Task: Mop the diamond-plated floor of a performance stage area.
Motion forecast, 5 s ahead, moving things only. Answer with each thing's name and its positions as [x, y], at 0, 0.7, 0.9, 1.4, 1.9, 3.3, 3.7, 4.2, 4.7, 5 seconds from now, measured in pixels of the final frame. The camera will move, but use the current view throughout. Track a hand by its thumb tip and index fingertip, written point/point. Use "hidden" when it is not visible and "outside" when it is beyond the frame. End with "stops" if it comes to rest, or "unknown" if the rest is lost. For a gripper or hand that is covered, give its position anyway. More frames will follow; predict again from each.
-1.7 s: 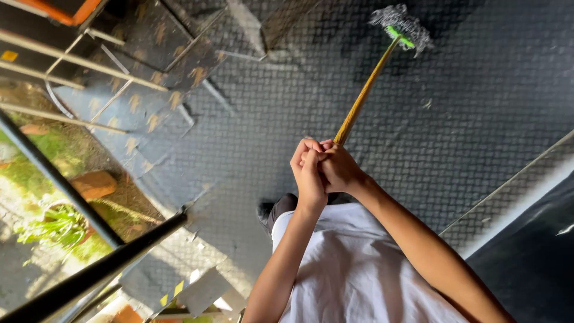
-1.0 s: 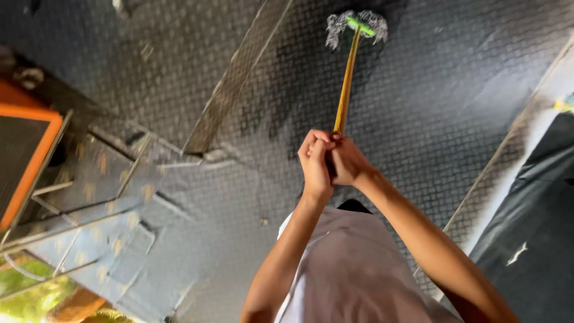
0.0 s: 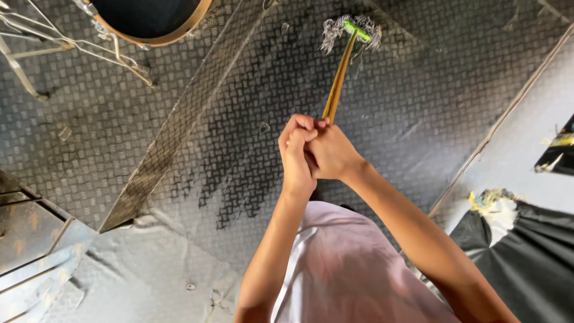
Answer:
string mop with wooden handle and green clamp: [340, 79] [409, 92] [411, 110] [332, 225] [263, 275] outside outside outside outside outside
left hand: [310, 131]/[309, 132] [376, 165]/[377, 168] [388, 186]/[389, 187] [296, 299]/[297, 302] outside outside outside outside outside outside
right hand: [303, 161]/[303, 150] [373, 192]/[375, 188] [380, 205]/[384, 201] [302, 305]/[304, 305] outside outside outside outside outside outside

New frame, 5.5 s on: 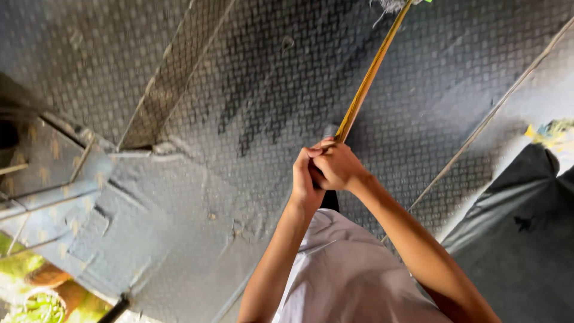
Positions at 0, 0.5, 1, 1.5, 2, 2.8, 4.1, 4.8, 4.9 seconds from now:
string mop with wooden handle and green clamp: [372, 72] outside outside [424, 38] [328, 173] [212, 260] outside [272, 259] [290, 230]
left hand: [316, 150]/[331, 140] [404, 3]/outside outside [366, 135]/[370, 121] [292, 249]/[295, 232] [171, 321]/[186, 307] outside [227, 298]/[257, 303] [235, 277]/[261, 283]
right hand: [317, 173]/[320, 166] [397, 39]/[408, 36] [425, 33]/[426, 29] [370, 157]/[374, 154] [300, 256]/[309, 252] outside outside outside/[229, 320] [245, 293]/[249, 289]

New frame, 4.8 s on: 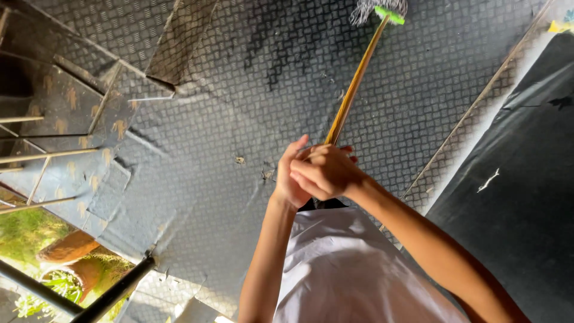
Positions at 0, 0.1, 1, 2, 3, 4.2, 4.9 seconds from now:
string mop with wooden handle and green clamp: [357, 79] [373, 49] outside outside [454, 8] [273, 177] outside
left hand: [303, 138]/[336, 146] [310, 117]/[338, 125] outside outside [401, 102]/[412, 101] [255, 233]/[270, 236] outside
right hand: [297, 179]/[302, 173] [316, 148]/[320, 144] outside outside [407, 123]/[411, 118] [227, 275]/[232, 271] outside

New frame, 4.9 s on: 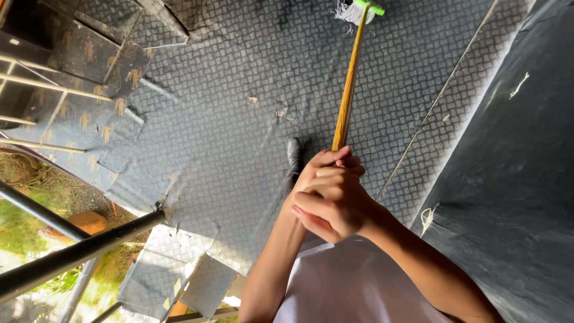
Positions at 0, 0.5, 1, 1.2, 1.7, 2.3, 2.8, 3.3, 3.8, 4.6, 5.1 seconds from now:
string mop with wooden handle and green clamp: [350, 83] [364, 23] outside outside outside outside outside outside outside outside [411, 11]
left hand: [345, 147]/[331, 165] [342, 91]/[338, 102] [385, 9]/[389, 16] outside outside outside outside outside outside outside [412, 106]/[396, 103]
right hand: [299, 209]/[306, 204] [311, 119]/[318, 119] [369, 12]/[369, 10] outside outside outside outside outside outside outside [399, 68]/[404, 63]

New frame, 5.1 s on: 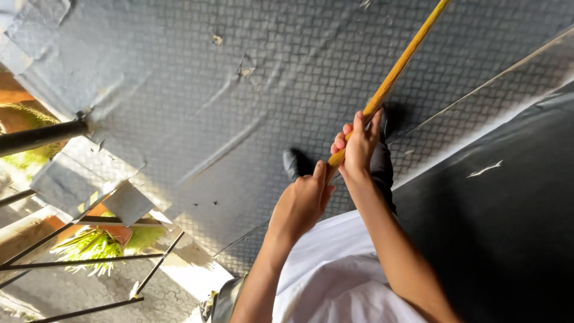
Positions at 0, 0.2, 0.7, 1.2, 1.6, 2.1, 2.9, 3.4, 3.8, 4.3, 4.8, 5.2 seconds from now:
string mop with wooden handle and green clamp: [402, 61] [368, 98] [369, 91] outside outside outside outside outside outside outside outside outside
left hand: [332, 185]/[322, 170] [298, 223]/[293, 193] [318, 199]/[311, 174] [409, 112]/[404, 89] [531, 7]/outside outside outside outside outside outside outside outside
right hand: [359, 118]/[372, 109] [331, 147]/[347, 133] [342, 134]/[361, 124] [404, 76]/[426, 71] outside outside outside outside outside outside outside outside

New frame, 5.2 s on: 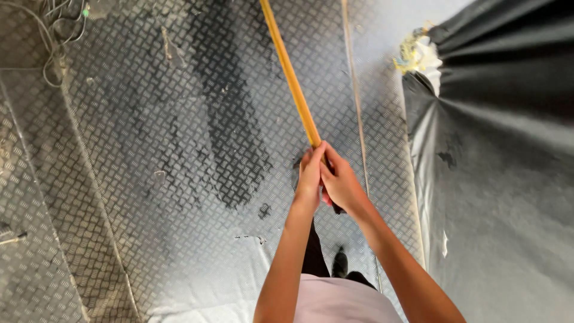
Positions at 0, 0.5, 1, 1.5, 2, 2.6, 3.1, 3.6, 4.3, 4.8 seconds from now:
string mop with wooden handle and green clamp: [287, 70] [342, 229] outside outside outside outside [299, 205] [325, 275] outside outside
left hand: [320, 146]/[326, 156] [367, 271]/[374, 279] outside outside outside outside [306, 247]/[307, 249] [334, 308]/[329, 305] outside outside
right hand: [318, 161]/[314, 149] [374, 322]/[369, 321] outside outside outside outside [311, 300]/[319, 275] outside outside outside

